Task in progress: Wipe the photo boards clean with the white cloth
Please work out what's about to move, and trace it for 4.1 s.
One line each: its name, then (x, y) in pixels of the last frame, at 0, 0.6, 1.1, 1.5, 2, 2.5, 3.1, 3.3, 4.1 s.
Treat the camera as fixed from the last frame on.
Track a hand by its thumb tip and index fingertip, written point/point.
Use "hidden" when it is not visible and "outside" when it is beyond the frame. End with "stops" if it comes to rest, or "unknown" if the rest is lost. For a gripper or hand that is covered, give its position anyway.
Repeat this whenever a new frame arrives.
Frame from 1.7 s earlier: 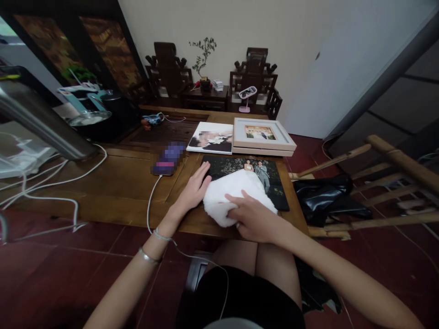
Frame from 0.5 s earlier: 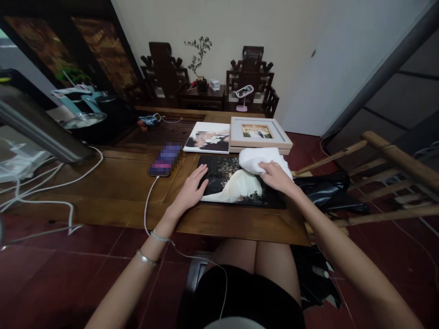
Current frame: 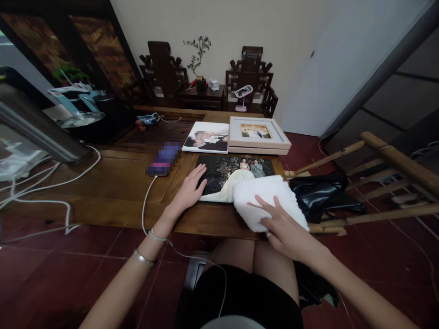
white folded cloth: (268, 200) (256, 158) (255, 201) (238, 165) (236, 180) (235, 177) (227, 175) (232, 193) (221, 160)
right hand: (275, 234)/(259, 233) (256, 172)/(247, 173) (259, 233)/(240, 232) (234, 180)/(223, 177) (232, 200)/(219, 196) (235, 196)/(223, 195) (223, 196)/(211, 198) (239, 220)/(224, 225) (213, 167)/(205, 165)

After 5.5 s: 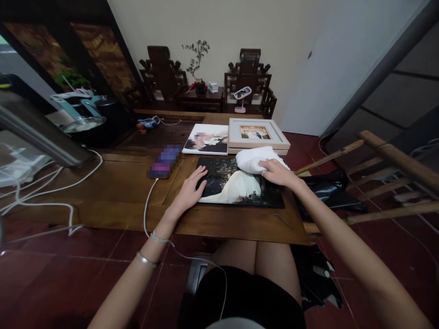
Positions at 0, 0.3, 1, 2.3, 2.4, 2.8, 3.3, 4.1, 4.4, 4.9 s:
white folded cloth: (261, 160) (247, 167) (265, 176) (251, 171) (248, 163) (246, 171) (241, 190) (236, 182) (239, 196) (237, 164)
right hand: (264, 172)/(261, 176) (242, 181)/(232, 178) (266, 193)/(260, 196) (251, 186)/(241, 187) (246, 175)/(237, 177) (243, 186)/(234, 184) (239, 213)/(228, 212) (234, 202)/(224, 200) (240, 224)/(230, 224) (230, 176)/(222, 173)

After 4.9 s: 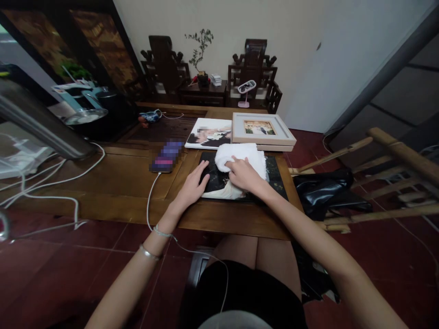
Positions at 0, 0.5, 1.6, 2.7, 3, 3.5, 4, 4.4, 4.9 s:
white folded cloth: (241, 160) (235, 187) (239, 155) (264, 168) (256, 160) (246, 193) (240, 165) (244, 191) (274, 172)
right hand: (234, 171)/(225, 168) (237, 211)/(227, 216) (240, 165)/(231, 168) (265, 183)/(259, 186) (250, 174)/(241, 173) (245, 223)/(233, 221) (230, 180)/(220, 175) (257, 219)/(244, 223) (262, 186)/(260, 185)

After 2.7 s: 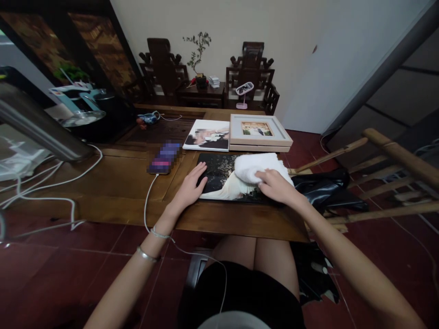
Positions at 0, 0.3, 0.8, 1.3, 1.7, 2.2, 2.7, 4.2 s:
white folded cloth: (261, 169) (253, 161) (243, 194) (237, 166) (242, 192) (271, 172) (232, 175) (280, 179)
left hand: (208, 177)/(211, 167) (208, 177)/(210, 167) (208, 177)/(210, 167) (204, 173)/(208, 162) (205, 173)/(209, 164) (206, 174)/(206, 162) (170, 148)/(174, 140) unknown
right hand: (262, 183)/(256, 187) (248, 175)/(238, 174) (242, 223)/(230, 222) (228, 181)/(217, 176) (254, 220)/(241, 224) (259, 186)/(257, 185) (214, 199)/(210, 191) (282, 199)/(281, 211)

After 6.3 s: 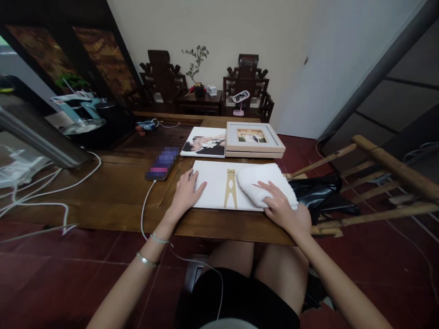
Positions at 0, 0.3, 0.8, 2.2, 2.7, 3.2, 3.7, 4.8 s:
white folded cloth: (265, 184) (265, 184) (261, 174) (266, 195) (265, 188) (265, 192) (266, 183) (266, 192)
right hand: (269, 204)/(262, 209) (268, 204)/(263, 210) (262, 190)/(249, 186) (268, 218)/(251, 216) (268, 210)/(252, 208) (268, 216)/(250, 211) (266, 203)/(251, 198) (269, 213)/(251, 209)

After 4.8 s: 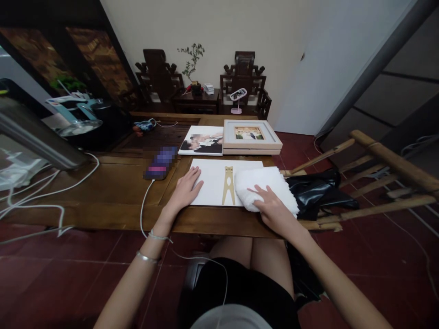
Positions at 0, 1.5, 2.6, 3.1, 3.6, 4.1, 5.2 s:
white folded cloth: (264, 188) (262, 178) (264, 195) (254, 160) (267, 193) (258, 170) (254, 171)
right hand: (267, 209)/(250, 206) (264, 197)/(250, 194) (269, 219)/(251, 215) (257, 172)/(247, 171) (274, 214)/(256, 212) (261, 186)/(250, 186) (253, 186)/(240, 183)

